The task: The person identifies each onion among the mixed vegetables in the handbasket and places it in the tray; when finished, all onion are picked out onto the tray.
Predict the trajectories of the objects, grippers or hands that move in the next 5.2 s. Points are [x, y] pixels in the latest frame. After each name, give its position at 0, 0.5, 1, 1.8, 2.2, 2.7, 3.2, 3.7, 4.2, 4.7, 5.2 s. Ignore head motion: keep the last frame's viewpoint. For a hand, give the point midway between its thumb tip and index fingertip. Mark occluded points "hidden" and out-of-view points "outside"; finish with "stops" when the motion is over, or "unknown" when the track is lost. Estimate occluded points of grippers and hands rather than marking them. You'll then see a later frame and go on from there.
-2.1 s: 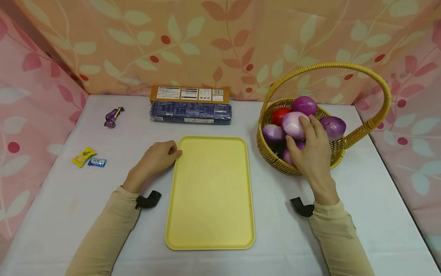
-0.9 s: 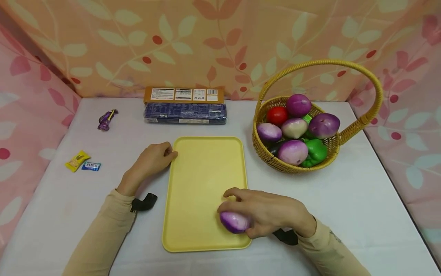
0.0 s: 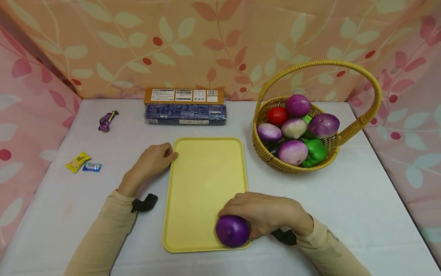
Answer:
violet onion: [293, 153] [293, 153] [291, 152] [270, 151] [235, 183] [234, 189] stops
right hand: [232, 232] [240, 215] [289, 142] [269, 152] [234, 183] [236, 191] [234, 193] [234, 195] [245, 179] [314, 121] [316, 124]

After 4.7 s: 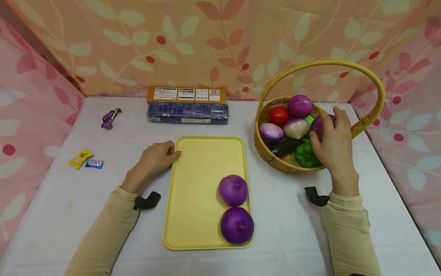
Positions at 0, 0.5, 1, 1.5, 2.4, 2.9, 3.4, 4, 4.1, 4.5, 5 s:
purple onion with cream top: [325, 126] [321, 126] [313, 120] [242, 149] [238, 160] [236, 159] [233, 160] stops
right hand: [317, 121] [319, 124] [311, 117] [241, 152] [232, 162] [233, 161] [233, 158] [235, 163] [234, 163] [251, 141] [263, 132]

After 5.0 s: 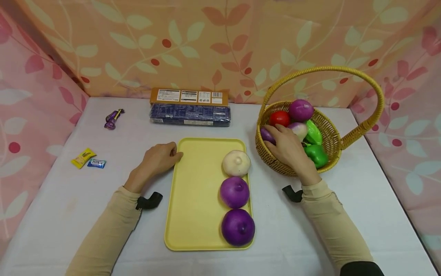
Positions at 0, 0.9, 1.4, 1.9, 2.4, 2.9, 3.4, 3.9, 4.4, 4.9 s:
pale lilac and purple onion: [269, 135] [223, 179] [207, 223] [205, 224] [205, 233] stops
magenta onion: [301, 110] [301, 110] [301, 110] [301, 110] [301, 110] [299, 110] [296, 111] [242, 156] [206, 180] [209, 189]
right hand: [265, 134] [222, 184] [206, 228] [203, 234] [236, 167] [293, 103] [291, 108] [239, 158] [203, 187] [207, 194]

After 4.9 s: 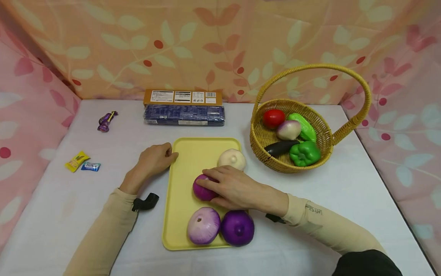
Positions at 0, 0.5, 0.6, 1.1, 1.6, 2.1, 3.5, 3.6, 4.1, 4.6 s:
small white and purple onion: [289, 130] [289, 130] [289, 130] [289, 130] [287, 130] [285, 131] [204, 161] [204, 164] [204, 169] [204, 170]
right hand: [203, 193] [202, 201] [202, 201] [204, 193] [269, 120] [283, 126] [200, 164] [200, 167] [204, 173] [204, 174]

